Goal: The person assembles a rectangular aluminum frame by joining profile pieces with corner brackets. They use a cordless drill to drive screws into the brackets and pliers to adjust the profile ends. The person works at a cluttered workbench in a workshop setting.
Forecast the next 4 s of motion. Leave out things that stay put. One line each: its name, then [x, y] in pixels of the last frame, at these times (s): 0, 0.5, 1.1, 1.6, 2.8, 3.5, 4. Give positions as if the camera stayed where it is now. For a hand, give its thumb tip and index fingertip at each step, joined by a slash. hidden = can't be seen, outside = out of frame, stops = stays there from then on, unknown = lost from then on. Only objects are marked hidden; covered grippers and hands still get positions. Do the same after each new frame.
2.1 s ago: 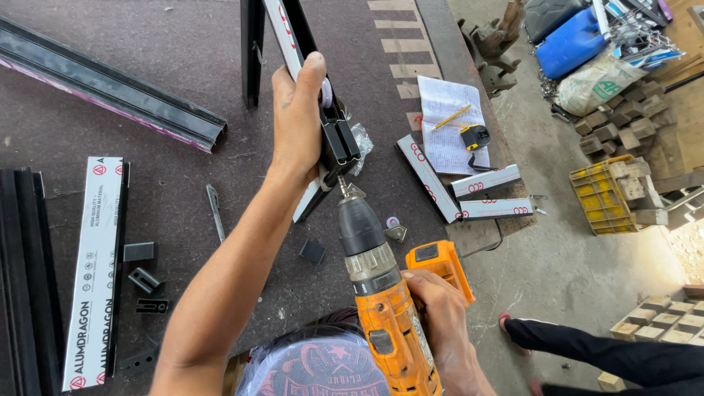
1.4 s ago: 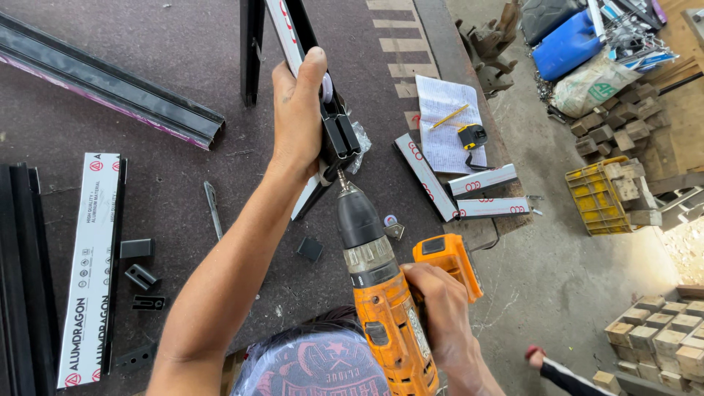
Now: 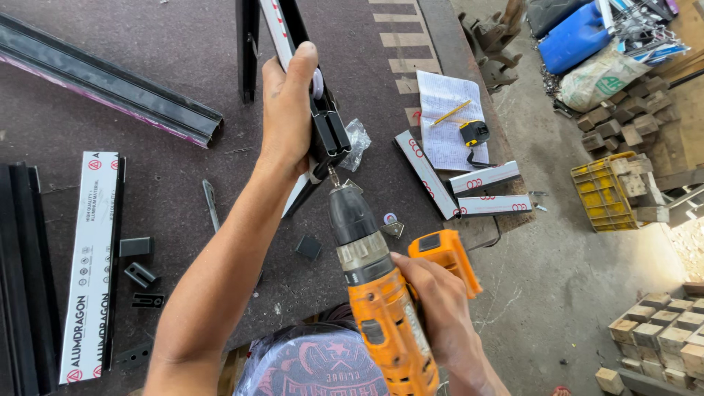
orange cordless drill: [385, 295] [388, 291] [396, 289] [386, 296] [448, 218] [398, 219] [398, 219]
partly assembled black aluminum frame: [306, 79] [307, 77] [300, 98] [292, 104] [271, 137] [359, 189] [285, 183]
left hand: [308, 54]/[304, 59] [311, 52]/[309, 63] [310, 43]/[303, 59] [297, 57]/[300, 73] [291, 114]/[267, 94] [296, 207]/[316, 183] [147, 241]/[63, 228]
right hand: [379, 303]/[399, 254] [382, 302]/[399, 249] [389, 305]/[401, 248] [393, 297]/[389, 251] [431, 239]/[448, 200] [448, 156]/[468, 111] [336, 135]/[357, 104]

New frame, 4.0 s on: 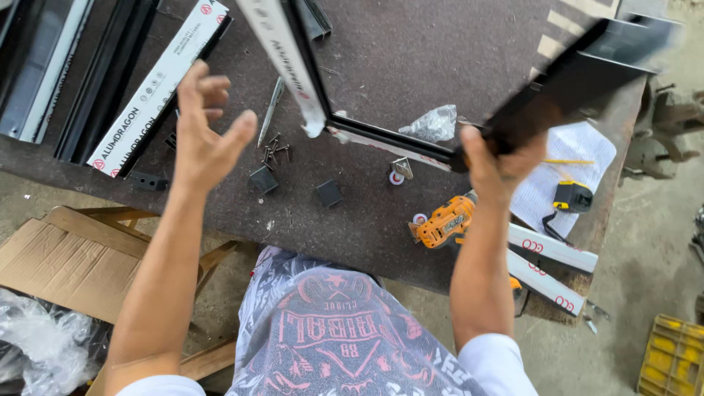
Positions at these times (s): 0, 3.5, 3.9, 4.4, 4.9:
partly assembled black aluminum frame: [391, 141] [406, 125] [322, 123] [285, 123] [284, 116]
short black aluminum profile with white ECO film: [541, 282] [603, 283] [377, 128] [336, 103] [333, 96]
left hand: [251, 113]/[201, 59] [344, 39]/[332, 31] outside outside outside
right hand: [471, 128]/[520, 110] [572, 311]/[576, 244] [404, 145]/[375, 108] [372, 115]/[342, 87] [363, 121]/[340, 89]

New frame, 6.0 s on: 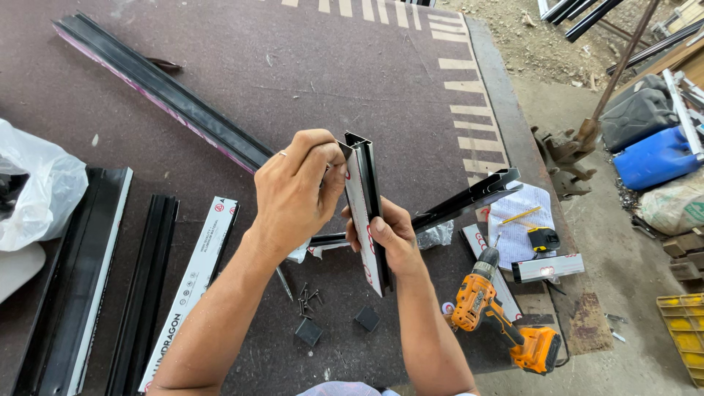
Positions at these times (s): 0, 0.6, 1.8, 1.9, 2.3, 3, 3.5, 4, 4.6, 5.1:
partly assembled black aluminum frame: [328, 240] [332, 242] [334, 242] [334, 243] [327, 241] [364, 238] [360, 244] stops
short black aluminum profile with white ECO film: [366, 215] [373, 181] [364, 188] [366, 189] [360, 197] [410, 125] [392, 121] [406, 116] [380, 134] [388, 161]
left hand: [346, 161]/[337, 160] [351, 164]/[337, 149] [354, 166]/[355, 150] [352, 165]/[352, 153] [342, 157]/[340, 153] [369, 208]/[354, 173] [362, 211]/[357, 192] [354, 195]/[349, 188] [360, 184]/[353, 182] [366, 202]/[359, 166]
right hand: [379, 223]/[349, 209] [374, 191]/[371, 159] [356, 219]/[373, 182] [358, 219]/[376, 182] [336, 231]/[369, 183] [441, 103]/[420, 84] [407, 90]/[397, 77] [418, 102]/[440, 63] [371, 114]/[370, 93] [428, 133]/[385, 132]

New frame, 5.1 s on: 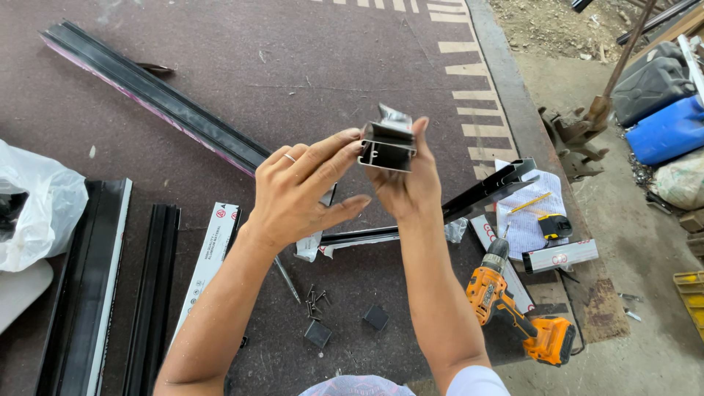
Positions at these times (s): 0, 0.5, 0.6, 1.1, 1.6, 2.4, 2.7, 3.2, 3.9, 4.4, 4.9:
partly assembled black aluminum frame: [361, 235] [368, 242] [418, 240] [398, 243] [334, 237] [369, 233] [376, 234] [364, 238] [350, 229] [326, 250] [354, 251]
short black aluminum profile with white ECO film: [387, 146] [361, 193] [355, 197] [361, 196] [368, 191] [487, 121] [434, 150] [419, 161] [407, 160] [435, 162] [482, 270]
left hand: [365, 191]/[355, 153] [358, 181]/[346, 137] [358, 178]/[348, 134] [344, 156]/[342, 141] [342, 152]/[337, 150] [359, 179]/[336, 146] [355, 189]/[338, 151] [352, 198]/[340, 151] [349, 196]/[327, 136] [361, 197]/[341, 139] [372, 203]/[335, 154]
right hand: [428, 115]/[383, 117] [380, 236]/[395, 184] [359, 237]/[362, 185] [343, 224]/[370, 177] [348, 223]/[381, 186] [443, 169]/[470, 124] [461, 167]/[446, 117] [434, 184]/[420, 134] [424, 182]/[405, 135] [437, 184]/[409, 140] [498, 290]/[479, 238]

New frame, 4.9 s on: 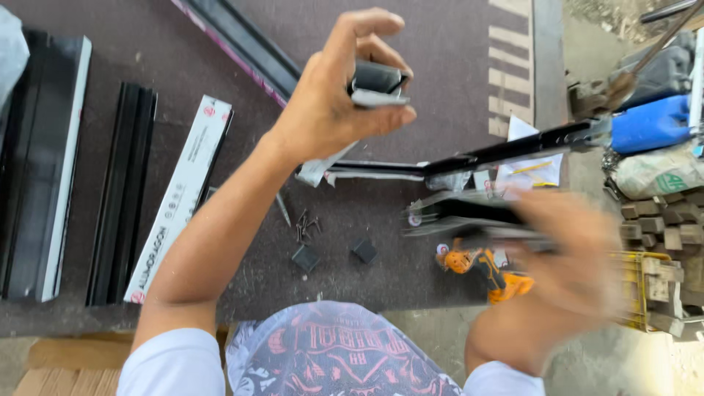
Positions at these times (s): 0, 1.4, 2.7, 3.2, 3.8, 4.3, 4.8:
partly assembled black aluminum frame: [376, 171] hidden [462, 93] [457, 72] [435, 52] [432, 87] [420, 100]
short black aluminum profile with white ECO film: [479, 220] [407, 144] stops
yellow and black pliers: hidden hidden outside [406, 78] [380, 163] outside hidden
left hand: [411, 119]/[389, 42] outside [380, 84]/[373, 39] [384, 92]/[378, 52] [385, 94]/[378, 52] [385, 72]/[378, 48] [389, 71]/[377, 48]

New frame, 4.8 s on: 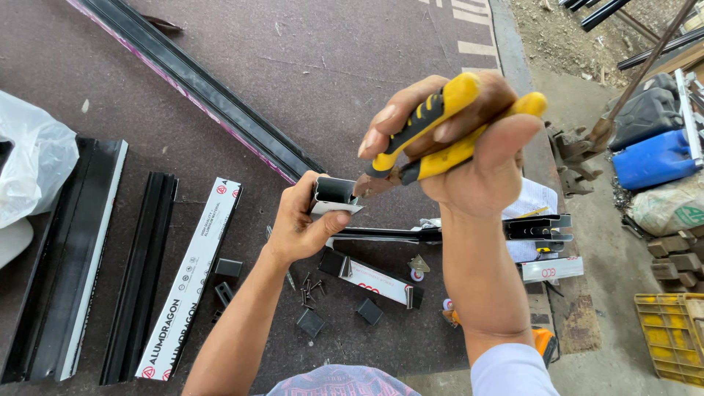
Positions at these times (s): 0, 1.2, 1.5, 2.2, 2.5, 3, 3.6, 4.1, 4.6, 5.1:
partly assembled black aluminum frame: [380, 234] [370, 232] [379, 231] [378, 230] [384, 229] [388, 223] [395, 215] [368, 230] [373, 230] [395, 238]
short black aluminum profile with white ECO film: [372, 279] [372, 279] [372, 279] [372, 279] [372, 279] [372, 279] [371, 269] [468, 221] [431, 178] [450, 177]
yellow and black pliers: [440, 141] [479, 116] [443, 135] [374, 122] [495, 125] [384, 147] [364, 200] stops
left hand: [349, 218]/[340, 195] [350, 215]/[339, 194] [353, 214]/[342, 193] [356, 219]/[344, 197] [348, 216]/[339, 195] [342, 215]/[333, 194] [355, 208]/[343, 185] [364, 201]/[360, 169] [370, 201]/[370, 167] [336, 184]/[327, 163]
right hand: [529, 134]/[441, 136] [617, 90]/[507, 124] [540, 120]/[455, 139] [430, 80]/[396, 120] [611, 112]/[504, 142] [364, 150]/[375, 150] [367, 288]/[376, 260] [478, 241]/[485, 192] [447, 200]/[443, 141] [435, 176]/[425, 132]

